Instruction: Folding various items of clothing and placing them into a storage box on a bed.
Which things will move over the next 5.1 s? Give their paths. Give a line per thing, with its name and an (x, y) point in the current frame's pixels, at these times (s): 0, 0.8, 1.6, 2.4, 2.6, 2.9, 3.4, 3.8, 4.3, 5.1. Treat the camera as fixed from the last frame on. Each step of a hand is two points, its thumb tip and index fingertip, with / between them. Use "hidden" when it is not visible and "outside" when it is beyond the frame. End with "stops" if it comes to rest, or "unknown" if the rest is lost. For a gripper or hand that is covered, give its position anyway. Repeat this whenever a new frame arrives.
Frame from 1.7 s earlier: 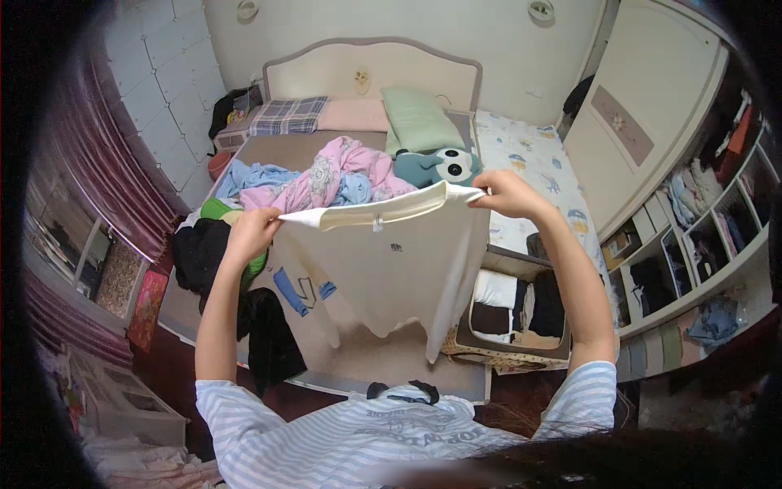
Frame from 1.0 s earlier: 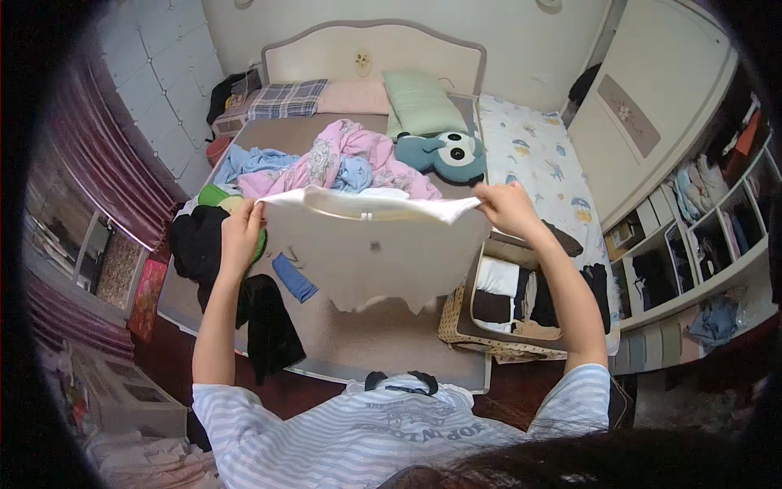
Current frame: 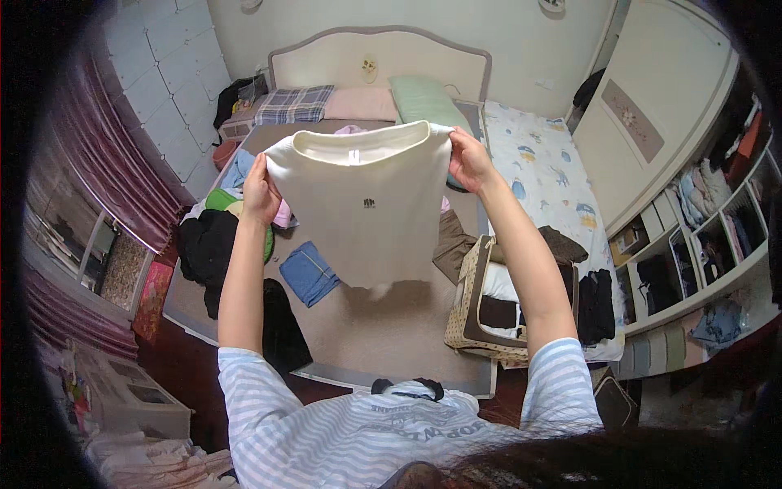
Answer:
white sweatshirt with black lettering: (364, 210) (368, 277) (370, 289) (405, 337) (399, 342) (398, 333) (375, 344) (369, 355) (376, 345) (366, 337)
left hand: (262, 155)/(275, 151) (297, 186)/(312, 189) (362, 340)/(370, 339) (428, 397)/(430, 392) (373, 347)/(365, 338) (347, 329)/(339, 318) (321, 352)/(314, 347) (308, 368)/(298, 362) (305, 368)/(294, 360) (310, 345)/(298, 339)
right hand: (447, 133)/(437, 128) (389, 190)/(387, 197) (410, 256)/(411, 266) (480, 399)/(484, 397) (452, 399)/(458, 393) (434, 378)/(449, 366) (403, 375)/(405, 356) (410, 357)/(415, 341) (439, 314)/(441, 313) (382, 311)/(382, 307)

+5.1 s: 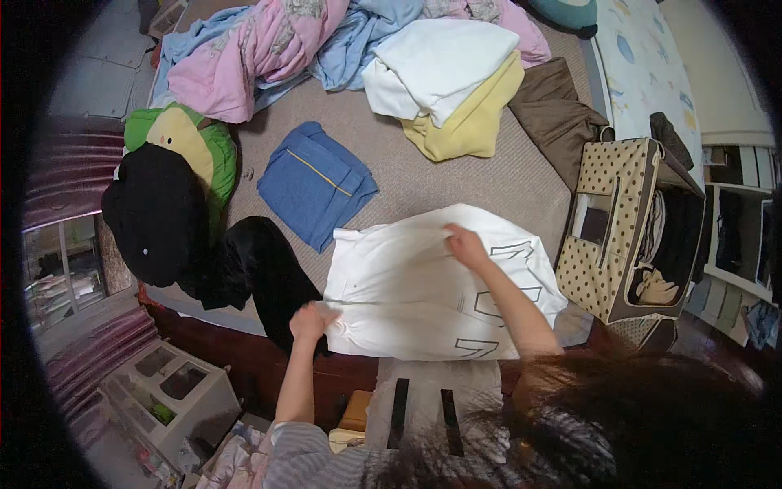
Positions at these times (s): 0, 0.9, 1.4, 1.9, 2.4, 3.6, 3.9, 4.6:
white sweatshirt with black lettering: (430, 287) (455, 300) (450, 307) (471, 312) (478, 306) (459, 314) (457, 315) (439, 312)
left hand: (341, 313)/(319, 301) (323, 229)/(323, 232) (376, 304)/(366, 287) (446, 375)/(454, 362) (419, 350)/(415, 346) (453, 394)/(454, 386) (432, 401)/(435, 393) (411, 388)/(415, 378)
right hand: (453, 241)/(451, 229) (572, 311)/(559, 304) (496, 375)/(487, 368) (531, 324)/(526, 319) (540, 259)/(531, 253) (502, 331)/(501, 331) (525, 293)/(519, 289) (547, 297)/(549, 295)

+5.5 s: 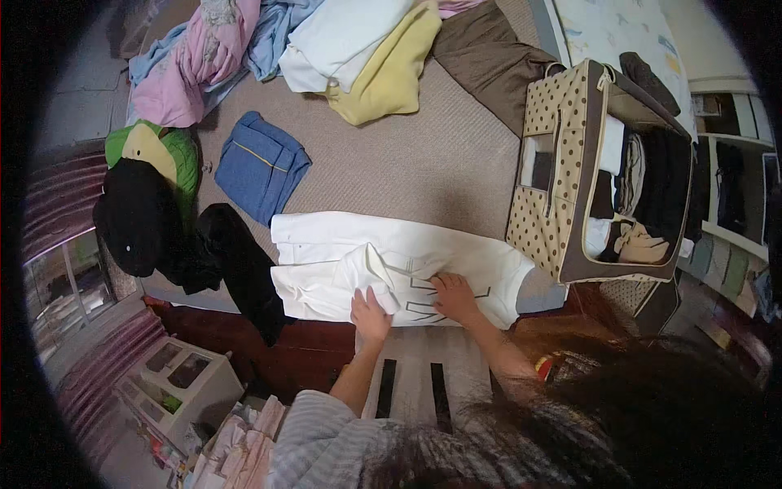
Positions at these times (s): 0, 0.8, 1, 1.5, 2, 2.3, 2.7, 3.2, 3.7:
white sweatshirt with black lettering: (397, 265) (388, 269) (391, 270) (384, 270) (390, 266) (403, 268) (430, 266) (425, 265) (403, 250)
left hand: (387, 310)/(369, 293) (296, 260)/(278, 242) (323, 267)/(319, 240) (447, 341)/(453, 330) (474, 325)/(482, 310) (466, 344)/(479, 327) (507, 384)/(516, 353) (525, 335)/(510, 316) (444, 304)/(438, 295)
right hand: (433, 294)/(435, 282) (460, 255)/(471, 244) (475, 267)/(481, 255) (482, 258)/(484, 233) (506, 274)/(513, 268) (535, 296)/(534, 288) (555, 323)/(547, 321) (499, 299)/(487, 296) (408, 261)/(403, 260)

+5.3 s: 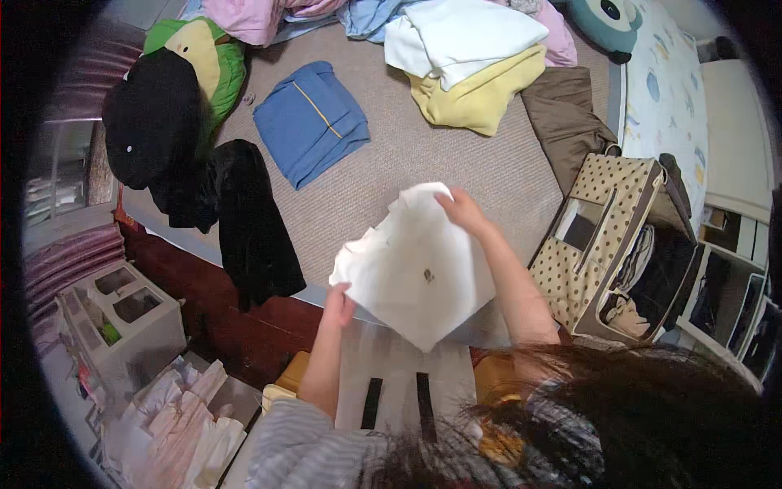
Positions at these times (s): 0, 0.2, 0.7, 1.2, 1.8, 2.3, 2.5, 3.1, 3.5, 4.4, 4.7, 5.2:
white sweatshirt with black lettering: (415, 269) (413, 267) (424, 269) (457, 289) (451, 296) (460, 264) (466, 263) (459, 253) (498, 319) (622, 211) (653, 228) (634, 219)
left hand: (353, 287)/(356, 277) (338, 284)/(336, 281) (412, 339)/(413, 336) (398, 331)/(399, 326) (375, 319)/(369, 314) (395, 260)/(382, 245) (404, 265)/(396, 257) (406, 237)/(392, 207) (387, 317)/(392, 314) (577, 176)/(565, 177) (621, 219)/(632, 199) (596, 187)/(606, 169)
right hand: (438, 205)/(441, 199) (448, 221)/(463, 201) (492, 280)/(506, 278) (487, 330)/(494, 325) (496, 343)/(505, 334) (499, 272)/(520, 261) (494, 281)/(513, 271) (484, 281)/(487, 276) (524, 352)/(535, 321) (640, 224)/(638, 223) (638, 224)/(647, 213) (622, 210)/(631, 197)

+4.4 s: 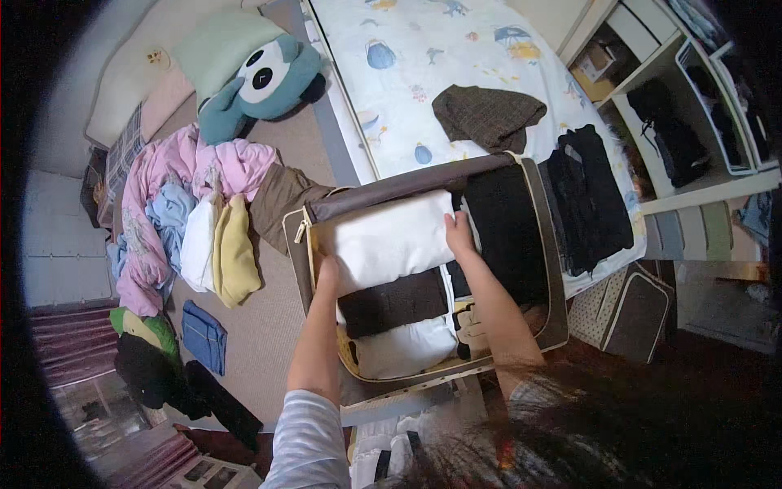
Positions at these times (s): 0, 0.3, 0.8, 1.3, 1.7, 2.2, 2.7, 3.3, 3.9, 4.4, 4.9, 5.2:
plain white garment: (199, 242) (199, 242) (199, 242) (199, 242) (199, 242) (211, 241) (192, 307) (291, 385) (254, 421) (224, 398) (233, 378) (206, 378)
pale yellow sweatshirt: (235, 251) (235, 251) (235, 251) (235, 251) (235, 251) (235, 251) (235, 251) (235, 251) (235, 251) (235, 251) (224, 255) (236, 307)
left hand: (347, 246)/(349, 251) (391, 250)/(383, 223) (363, 240)/(356, 218) (388, 275)/(401, 251) (378, 311)/(384, 288) (218, 266)/(213, 273) (259, 372)/(257, 365) (388, 451)/(391, 431) (309, 424)/(320, 418) (260, 418)/(261, 411) (306, 436)/(306, 429) (282, 416)/(286, 410)
right hand: (449, 214)/(459, 209) (423, 230)/(421, 210) (405, 230)/(409, 207) (420, 270)/(430, 240) (364, 360)/(373, 328) (349, 385)/(344, 359) (352, 381)/(346, 359) (373, 424)/(379, 407) (327, 478)/(324, 475) (280, 368)/(286, 363) (235, 268)/(246, 262) (281, 376)/(282, 365)

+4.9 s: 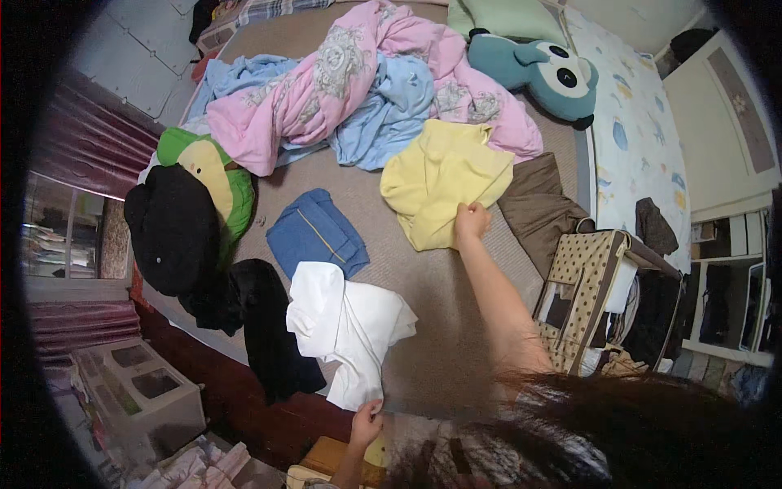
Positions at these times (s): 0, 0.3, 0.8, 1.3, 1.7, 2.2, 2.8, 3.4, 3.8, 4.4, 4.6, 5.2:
plain white garment: (348, 328) (312, 294) stops
pale yellow sweatshirt: (442, 183) (446, 253) (426, 369) (437, 382) outside outside outside outside (430, 335) (430, 313) (412, 313) (412, 312)
left hand: (374, 419)/(372, 410) (385, 395)/(389, 387) (365, 374)/(378, 370) (365, 357)/(361, 347) (287, 403)/(268, 405) (349, 460)/(354, 440) (252, 454)/(235, 442) (293, 452)/(293, 450) (387, 438)/(386, 426) (389, 299)/(380, 277) (352, 299)/(349, 278) (283, 299)/(281, 296)
right hand: (452, 207)/(463, 210) (464, 357)/(466, 344) (454, 413)/(454, 399) (485, 335)/(482, 327) (669, 308)/(672, 292) (641, 433)/(638, 422) (653, 367)/(645, 338) (600, 371)/(597, 364) (494, 414)/(493, 408) (478, 313)/(482, 292) (468, 310)/(480, 291) (340, 409)/(346, 386)

